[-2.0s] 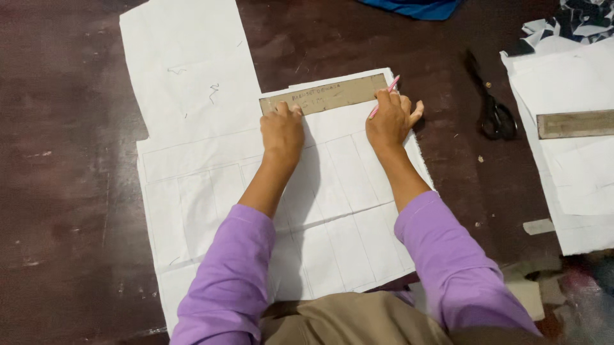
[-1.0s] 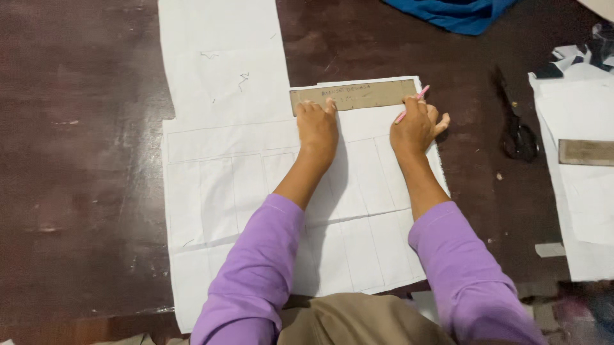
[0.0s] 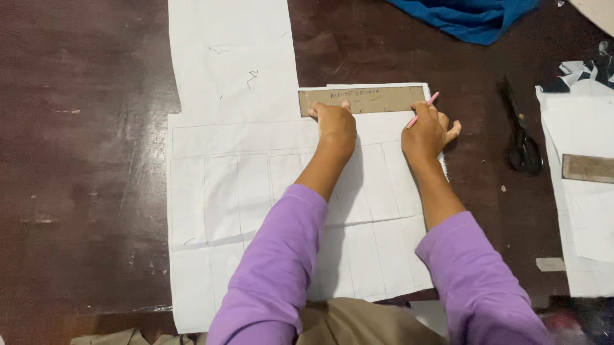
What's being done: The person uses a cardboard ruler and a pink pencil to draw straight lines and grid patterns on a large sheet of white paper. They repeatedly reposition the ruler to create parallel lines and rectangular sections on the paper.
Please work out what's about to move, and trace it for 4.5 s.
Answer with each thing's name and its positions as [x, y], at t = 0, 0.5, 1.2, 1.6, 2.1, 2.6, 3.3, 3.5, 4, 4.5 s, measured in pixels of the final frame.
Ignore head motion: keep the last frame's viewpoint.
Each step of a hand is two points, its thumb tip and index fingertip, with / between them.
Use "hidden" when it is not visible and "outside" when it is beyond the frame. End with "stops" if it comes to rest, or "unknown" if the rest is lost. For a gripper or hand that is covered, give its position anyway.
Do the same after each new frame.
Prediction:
pink pencil: [423, 109] [395, 58] [310, 82] [307, 84] [307, 71] [310, 68] [309, 68] [310, 66] [380, 68] [415, 93]
left hand: [339, 132]/[346, 112] [347, 143]/[348, 108] [352, 123]/[342, 111] [348, 128]/[342, 119] [344, 124]/[337, 117] [342, 130]/[335, 126] [341, 141]/[337, 118] [343, 141]/[339, 120] [339, 131]/[342, 113] [338, 131]/[343, 114]
right hand: [418, 122]/[414, 114] [386, 62]/[376, 62] [303, 99]/[301, 102] [301, 100]/[299, 103] [300, 86]/[297, 90] [304, 79]/[300, 83] [309, 80]/[304, 87] [311, 79]/[304, 87] [372, 78]/[367, 81] [418, 89]/[410, 85]

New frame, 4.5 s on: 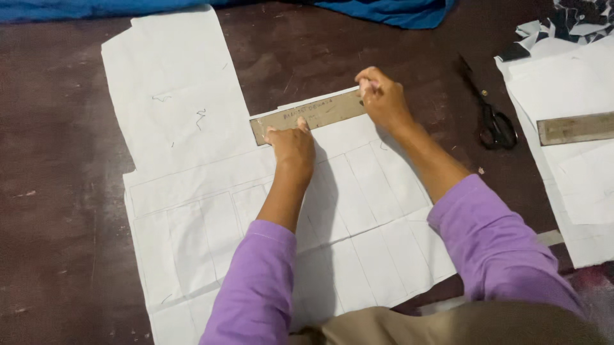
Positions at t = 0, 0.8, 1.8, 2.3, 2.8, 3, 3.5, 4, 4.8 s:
pink pencil: [364, 93] [371, 108] [377, 72] [405, 63] [409, 65] [405, 67] [402, 79] [410, 94] [414, 94]
brown cardboard ruler with handwriting: [310, 116] [332, 105] [331, 110] [330, 108] stops
left hand: [297, 147]/[300, 128] [308, 126]/[335, 114] [310, 130]/[341, 116] [307, 133]/[340, 114] [307, 131]/[340, 114] [305, 133]/[339, 114] [303, 132]/[340, 113] [310, 128]/[340, 114] [317, 129]/[341, 113]
right hand: [365, 88]/[356, 86] [366, 115]/[365, 115] [369, 81]/[363, 84] [399, 73]/[390, 80] [404, 72]/[392, 79] [402, 75]/[390, 81] [399, 87]/[391, 96] [406, 102]/[397, 110] [408, 101]/[399, 106]

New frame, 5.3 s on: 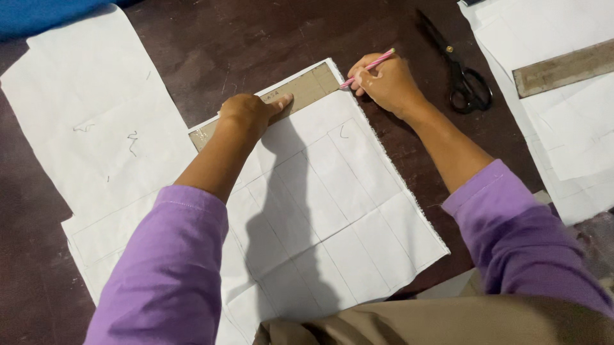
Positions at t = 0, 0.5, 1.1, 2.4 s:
pink pencil: [368, 67] [304, 100] [310, 98] [290, 109]
brown cardboard ruler with handwriting: [271, 101] [273, 99] [267, 102] [260, 111]
left hand: [263, 130]/[292, 103] [269, 121]/[284, 112] [281, 117]/[284, 104] [217, 145]/[236, 136]
right hand: [362, 78]/[351, 84] [293, 110]/[287, 112] [306, 103]/[298, 98] [279, 119]/[276, 122]

